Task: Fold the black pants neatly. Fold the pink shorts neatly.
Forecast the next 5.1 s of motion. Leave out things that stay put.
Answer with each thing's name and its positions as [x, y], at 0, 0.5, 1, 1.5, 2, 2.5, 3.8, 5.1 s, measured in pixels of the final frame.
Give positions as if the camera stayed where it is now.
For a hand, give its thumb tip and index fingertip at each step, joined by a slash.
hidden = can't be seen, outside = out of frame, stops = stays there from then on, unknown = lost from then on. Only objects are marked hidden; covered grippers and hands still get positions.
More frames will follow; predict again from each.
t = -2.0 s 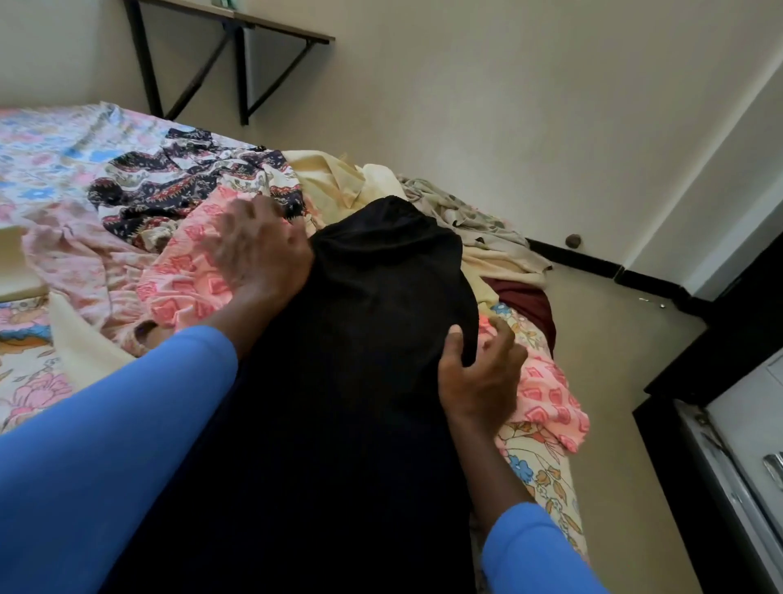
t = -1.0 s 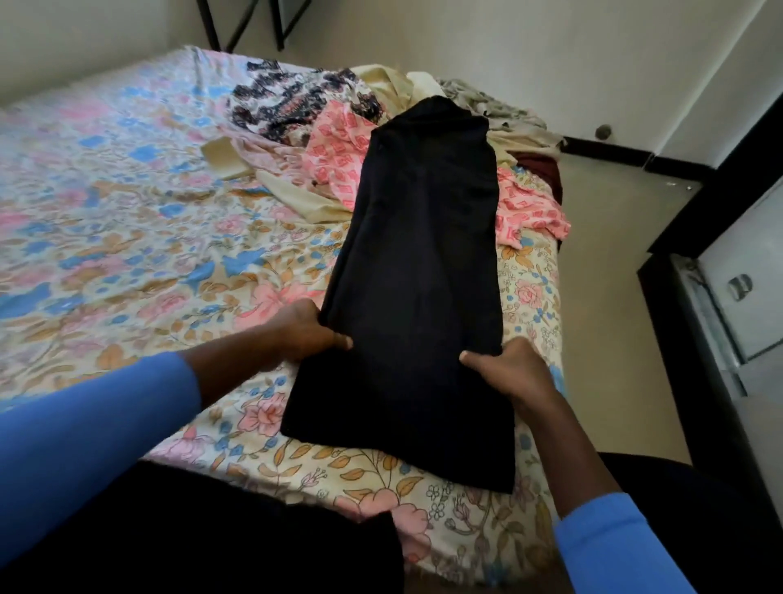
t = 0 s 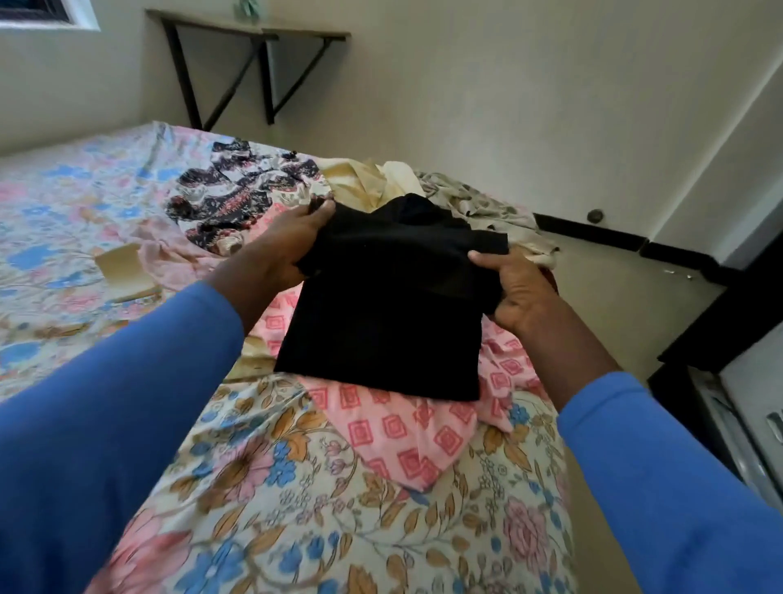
black pants: [391, 300] [397, 302] [393, 295] [408, 253] [417, 255] [411, 248] [95, 379] outside
pink diamond-patterned shorts: [398, 423] [398, 423] [398, 423] [398, 423] [398, 423] [398, 423] [398, 423] [365, 311]
left hand: [335, 213]/[340, 218] [324, 322]/[290, 310] [316, 320]/[292, 318] [347, 175]/[351, 185] [403, 179]/[383, 167] [448, 233]/[419, 224] outside [81, 328]/[63, 304]
right hand: [461, 267]/[465, 247] [446, 359]/[469, 314] [427, 383]/[417, 352] [470, 227]/[472, 218] [465, 209]/[473, 228] [462, 229]/[462, 236] [119, 307]/[165, 287] [219, 308]/[245, 279]

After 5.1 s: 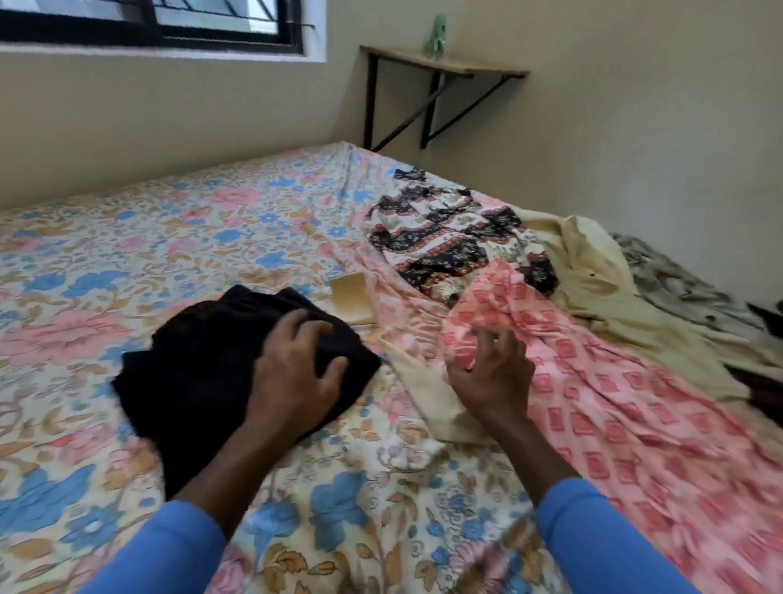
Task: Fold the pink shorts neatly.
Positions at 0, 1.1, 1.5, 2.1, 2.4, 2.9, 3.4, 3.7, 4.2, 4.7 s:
black pants: [232, 374] [385, 391] stops
pink diamond-patterned shorts: [612, 410] [665, 416] outside [708, 274] [609, 443] [520, 477] [509, 499] [512, 499] [540, 493] outside
left hand: [349, 361]/[335, 333] [624, 263]/[611, 264] unknown
right hand: [446, 361]/[468, 335] [730, 252]/[687, 208] unknown

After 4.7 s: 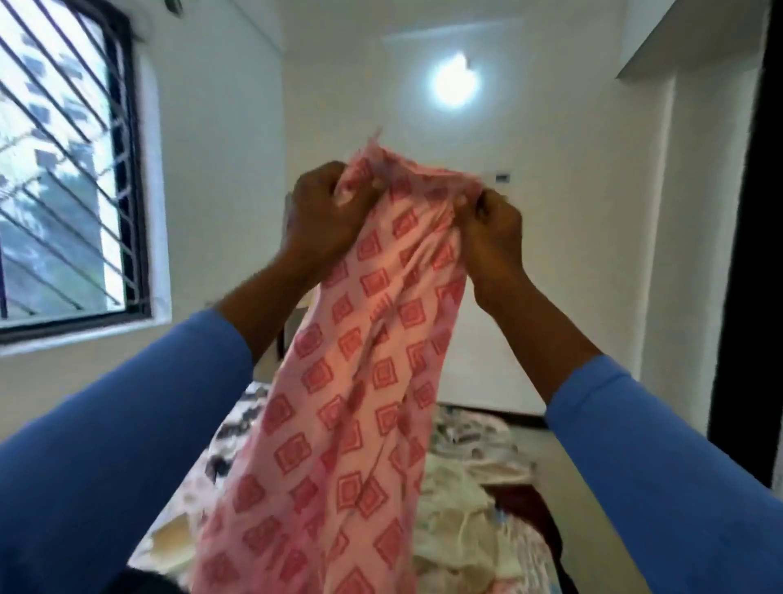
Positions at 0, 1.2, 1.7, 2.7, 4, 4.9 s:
pink diamond-patterned shorts: [361, 386] outside outside outside [410, 512] outside
left hand: [382, 182]/[360, 209] [390, 480]/[390, 508] outside [360, 487]/[370, 500] [323, 394]/[336, 414] [405, 497]/[396, 508]
right hand: [454, 201]/[446, 216] [464, 321]/[481, 356] [535, 391]/[536, 420] [550, 350]/[550, 381] [566, 321]/[568, 358] outside

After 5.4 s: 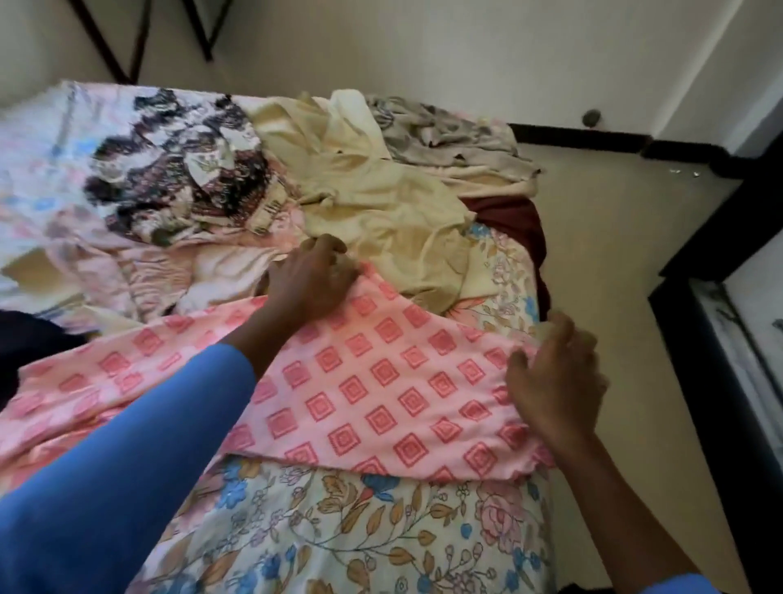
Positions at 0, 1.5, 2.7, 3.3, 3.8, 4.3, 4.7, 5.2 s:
pink diamond-patterned shorts: [343, 392] [275, 388] [289, 398] [291, 395] [270, 363] [247, 364] [226, 362] [269, 345]
left hand: [360, 268]/[344, 258] [79, 290]/[58, 286] [152, 330]/[151, 332] [149, 357]/[147, 352] [44, 295]/[46, 293] [65, 315]/[54, 326] [32, 340]/[6, 329] [323, 398]/[321, 362]
right hand: [518, 352]/[551, 320] [257, 316]/[272, 319] [248, 332]/[234, 310] [244, 307]/[248, 317] [237, 271]/[246, 287] [138, 277]/[159, 277] [132, 263]/[143, 257] [374, 345]/[420, 329]

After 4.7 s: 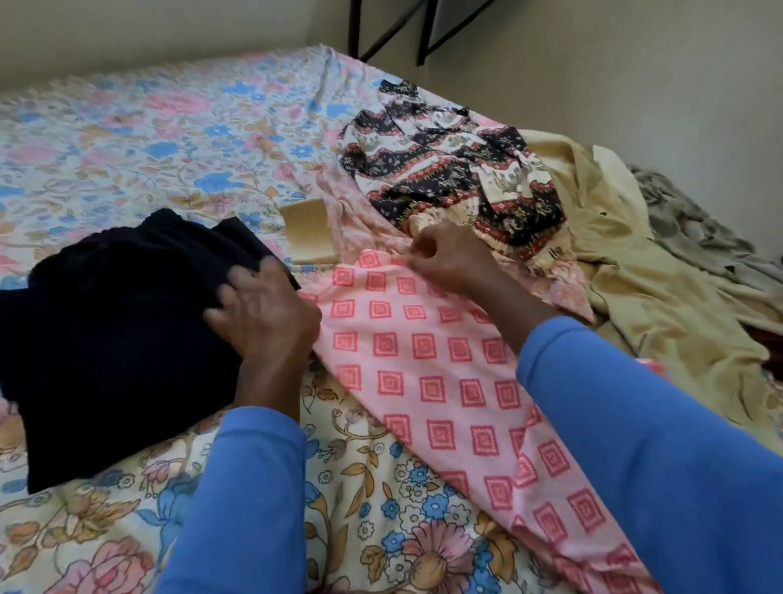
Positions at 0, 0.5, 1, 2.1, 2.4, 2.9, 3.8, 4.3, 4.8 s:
pink diamond-patterned shorts: [471, 404] [534, 413] [562, 434] [476, 416] [484, 430] [491, 425] [473, 404] [528, 421] [459, 411]
left hand: [308, 295]/[290, 275] [647, 538]/[629, 481] outside/[674, 517] [331, 288]/[332, 250] [357, 265]/[357, 210] [375, 332]/[378, 339] [297, 278]/[289, 277] [259, 291]/[266, 272] [309, 303]/[279, 273]
right hand: [413, 257]/[420, 254] [681, 483]/[706, 476] [765, 518]/[753, 502] [402, 259]/[413, 288] [379, 223]/[368, 259] [415, 247]/[404, 245] [343, 264]/[358, 247] [313, 369]/[319, 359] [366, 280]/[366, 264]

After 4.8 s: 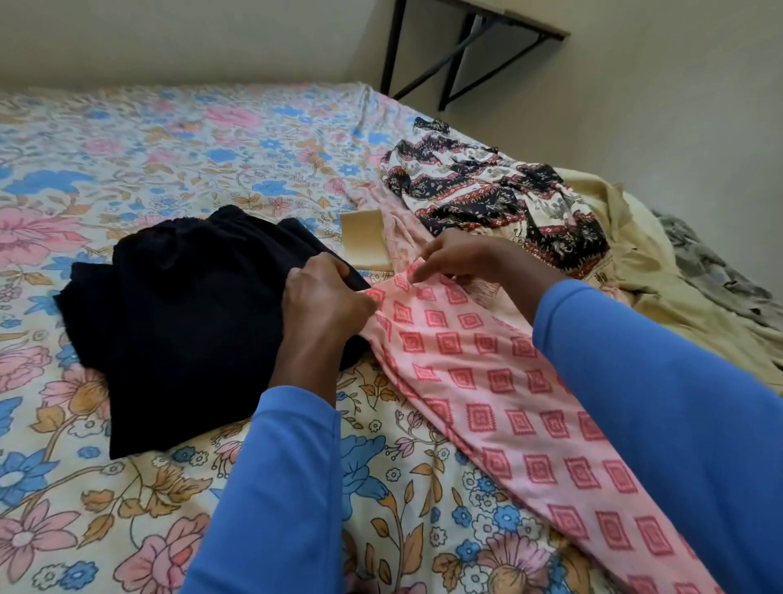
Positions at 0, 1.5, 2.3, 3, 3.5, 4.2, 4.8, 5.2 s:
pink diamond-patterned shorts: [514, 423] [706, 541] [723, 525] outside outside [716, 587] [630, 451] [247, 273]
left hand: [372, 302]/[344, 272] [584, 402]/[540, 394] [561, 411]/[550, 411] outside outside [695, 510]/[642, 477] [598, 315]/[556, 305] [141, 196]/[133, 222]
right hand: [421, 288]/[419, 274] [700, 412]/[704, 387] outside/[690, 550] outside outside outside [705, 404]/[712, 372] [291, 181]/[305, 187]

